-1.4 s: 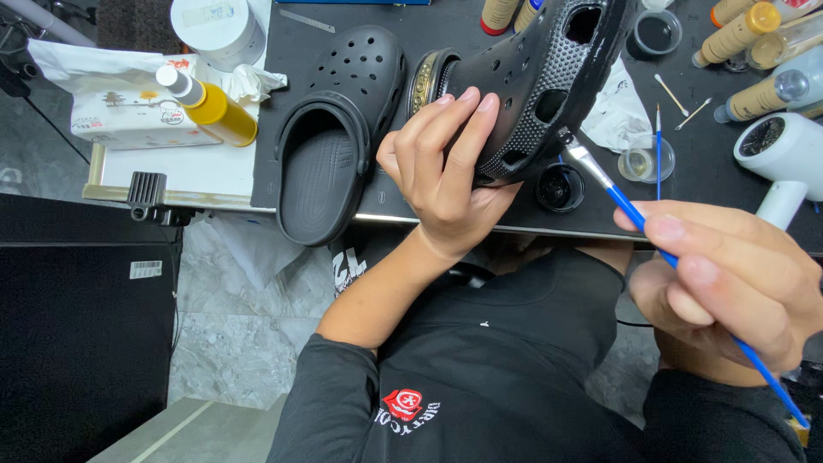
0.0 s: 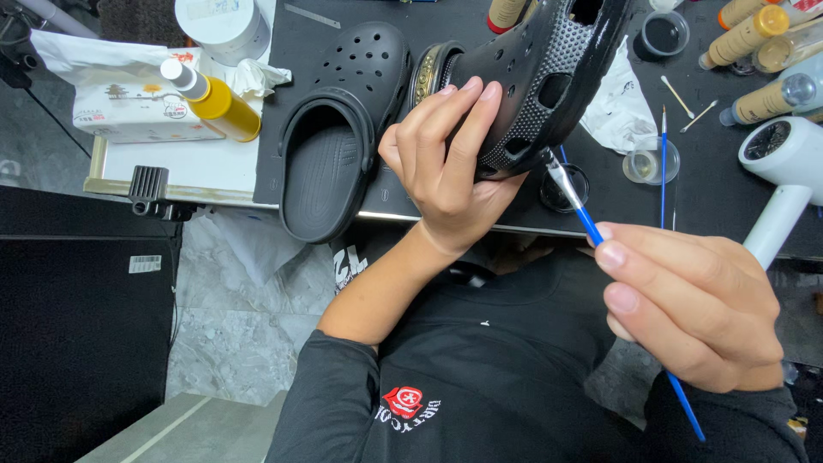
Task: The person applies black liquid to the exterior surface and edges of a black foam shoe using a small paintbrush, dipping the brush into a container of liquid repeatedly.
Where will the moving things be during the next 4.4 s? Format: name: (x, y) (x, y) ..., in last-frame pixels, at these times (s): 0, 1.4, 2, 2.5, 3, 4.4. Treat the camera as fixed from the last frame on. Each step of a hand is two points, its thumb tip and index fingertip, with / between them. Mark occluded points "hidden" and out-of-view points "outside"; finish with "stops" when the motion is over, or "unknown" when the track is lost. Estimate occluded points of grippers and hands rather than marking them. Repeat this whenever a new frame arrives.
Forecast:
black foam clog with gold-trimmed strap: (517, 85) (508, 72) (509, 73) (511, 69) (509, 67) (492, 63)
blue-handled flat paintbrush: (620, 286) (603, 268) (627, 234) (631, 255) (630, 271) (614, 243)
left hand: (536, 135)/(492, 87) (534, 128)/(477, 71) (521, 122)/(477, 69) (522, 120)/(478, 67) (524, 120)/(479, 67) (521, 105)/(462, 48)
right hand: (583, 289)/(596, 273) (589, 257)/(602, 253) (610, 229)/(629, 230) (608, 234)/(627, 234) (599, 241)/(616, 245) (589, 229)/(599, 232)

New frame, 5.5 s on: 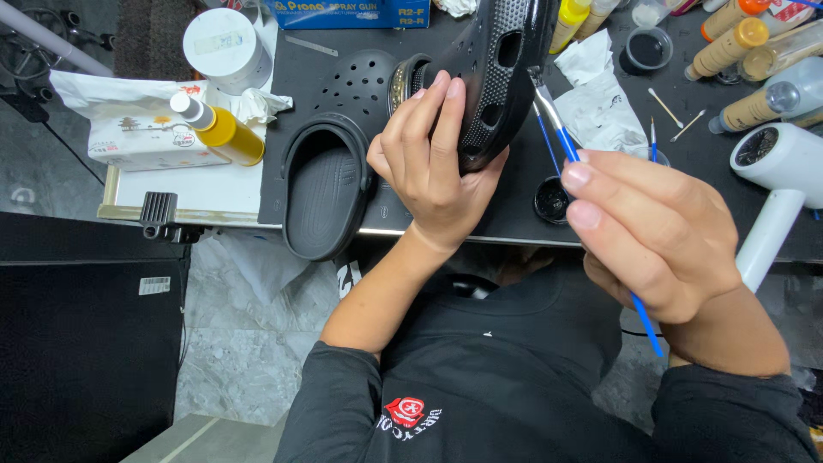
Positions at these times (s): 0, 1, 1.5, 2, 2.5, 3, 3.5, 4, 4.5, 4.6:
black foam clog with gold-trimmed strap: (481, 80) (466, 75) (464, 117) (408, 224) (425, 216) (470, 216) stops
blue-handled flat paintbrush: (595, 210) (698, 211) (687, 211) (604, 213) (598, 213) (653, 335) (569, 340) (574, 338) (608, 328) (611, 320)
left hand: (499, 130)/(453, 82) (487, 116)/(446, 58) (482, 142)/(442, 84) (413, 287)/(354, 230) (432, 285)/(377, 225) (470, 267)/(448, 213) stops
right hand: (585, 206)/(587, 209) (701, 212)/(701, 181) (683, 205)/(676, 193) (597, 203)/(591, 193) (590, 205)/(582, 201) (636, 323)/(657, 310) (558, 350)/(566, 340) (558, 345)/(569, 341) (581, 328)/(608, 330) (581, 325)/(604, 317)

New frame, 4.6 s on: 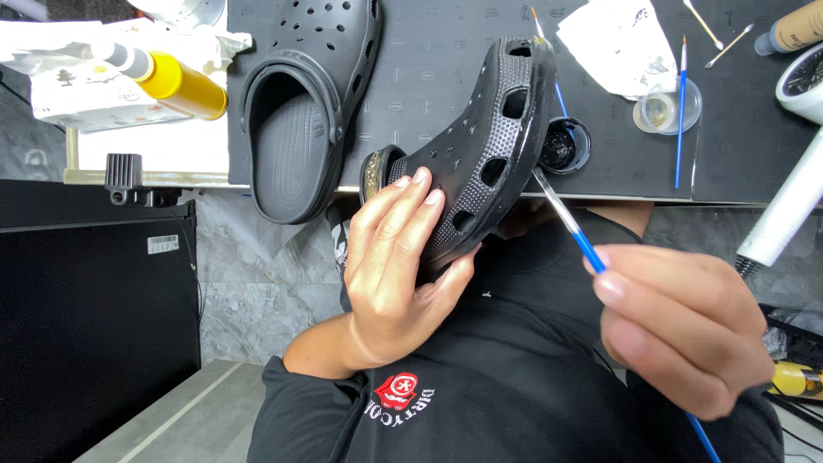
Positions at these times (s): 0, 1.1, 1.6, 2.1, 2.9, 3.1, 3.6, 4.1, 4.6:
black foam clog with gold-trimmed strap: (464, 183) (468, 181) (472, 181) (469, 181) (463, 171) (468, 169) stops
blue-handled flat paintbrush: (628, 319) (582, 345) (596, 344) (576, 352) (542, 357) (630, 318) (646, 280) (651, 288) (622, 320)
left hand: (462, 241)/(433, 192) (459, 242)/(437, 195) (459, 242)/(441, 195) (459, 243)/(438, 194) (462, 234)/(432, 181) (464, 236)/(436, 180) (468, 236)/(440, 175) stops
right hand: (591, 319)/(620, 316) (574, 353)/(578, 348) (578, 360)/(585, 357) (573, 371)/(570, 359) (543, 367)/(542, 353) (595, 310)/(604, 296) (637, 294)/(637, 263) (640, 299)/(646, 272) (591, 298)/(595, 285)

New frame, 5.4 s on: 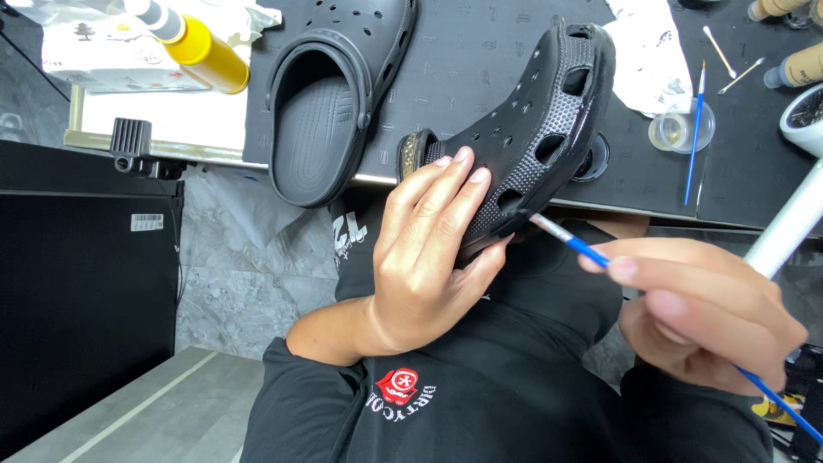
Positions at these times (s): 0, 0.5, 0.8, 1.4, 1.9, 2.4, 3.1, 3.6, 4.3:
black foam clog with gold-trimmed strap: (508, 165) (507, 164) (509, 164) (507, 163) (505, 162) (499, 154) (497, 103) (472, 70) (448, 74)
blue-handled flat paintbrush: (671, 320) (659, 344) (677, 330) (595, 337) (561, 353) (563, 358) (764, 314) (748, 272) (738, 254)
left hand: (492, 233)/(481, 168) (494, 234)/(482, 170) (494, 232)/(482, 167) (492, 232)/(480, 167) (491, 229)/(478, 169) (495, 225)/(471, 160) (492, 180)/(446, 117) (481, 165)/(422, 125) (460, 169)/(365, 104)
right hand: (628, 285)/(649, 279) (615, 306)/(648, 304) (634, 285)/(665, 293) (580, 346)/(584, 333) (560, 353)/(554, 342) (563, 370)/(559, 355) (819, 376)/outside (764, 292)/(776, 260) (749, 265)/(751, 236)

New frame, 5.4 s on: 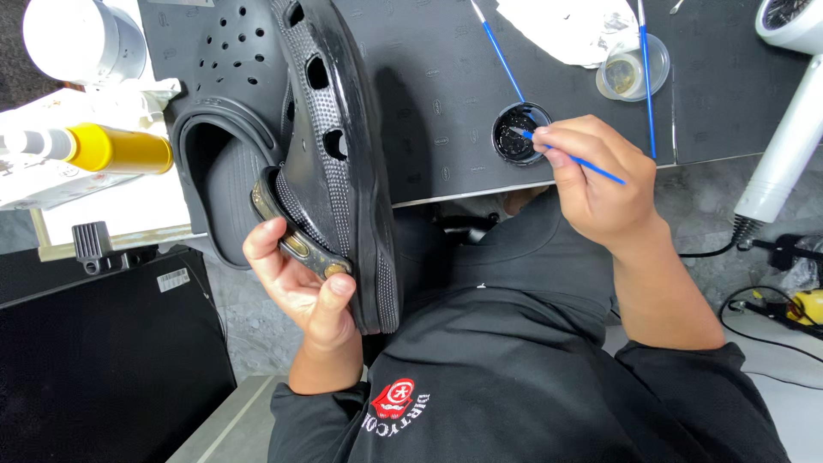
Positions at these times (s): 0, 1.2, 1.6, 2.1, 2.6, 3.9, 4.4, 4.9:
black foam clog with gold-trimmed strap: (332, 167) (390, 182) (389, 184) (394, 183) (397, 183) (392, 181) stops
blue-handled flat paintbrush: (568, 154) (527, 322) (525, 346) (515, 351) (528, 338) (515, 363) (526, 364) (537, 355)
left hand: (342, 279)/(279, 226) (385, 293)/(338, 229) (387, 297)/(339, 230) (391, 297)/(342, 232) (394, 299)/(345, 237) (388, 298)/(341, 235) (380, 293)/(335, 229) (381, 291)/(337, 227)
right hand: (555, 142)/(549, 131) (507, 325)/(521, 316) (504, 340)/(504, 335) (498, 347)/(507, 348) (513, 333)/(522, 337) (506, 361)/(510, 361) (513, 368)/(524, 367) (514, 358)/(516, 346)

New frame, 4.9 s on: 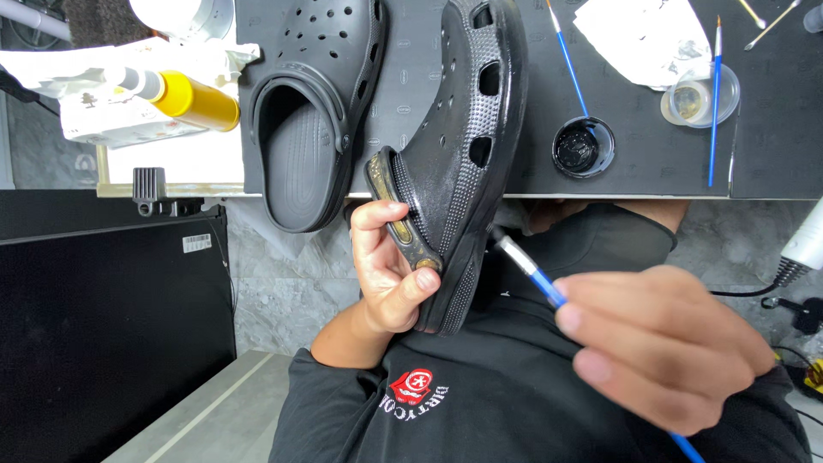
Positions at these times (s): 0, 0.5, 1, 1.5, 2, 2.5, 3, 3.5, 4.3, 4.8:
blue-handled flat paintbrush: (599, 347) (578, 341) (560, 356) (569, 357) (583, 356) (610, 350) (581, 349) (556, 371) (566, 367) (546, 364)
left hand: (430, 275)/(398, 208) (433, 272)/(407, 205) (435, 272)/(409, 205) (430, 272)/(408, 204) (426, 272)/(406, 204) (422, 268)/(404, 201) (421, 265)/(402, 197) (422, 262)/(404, 195) stops
right hand: (573, 349)/(579, 336) (556, 326)/(563, 319) (545, 362)/(548, 355) (551, 357)/(555, 350) (559, 357)/(567, 344) (584, 328)/(590, 318) (555, 342)/(562, 328) (544, 383)/(545, 362) (535, 343)/(541, 333) (523, 368)/(526, 353)

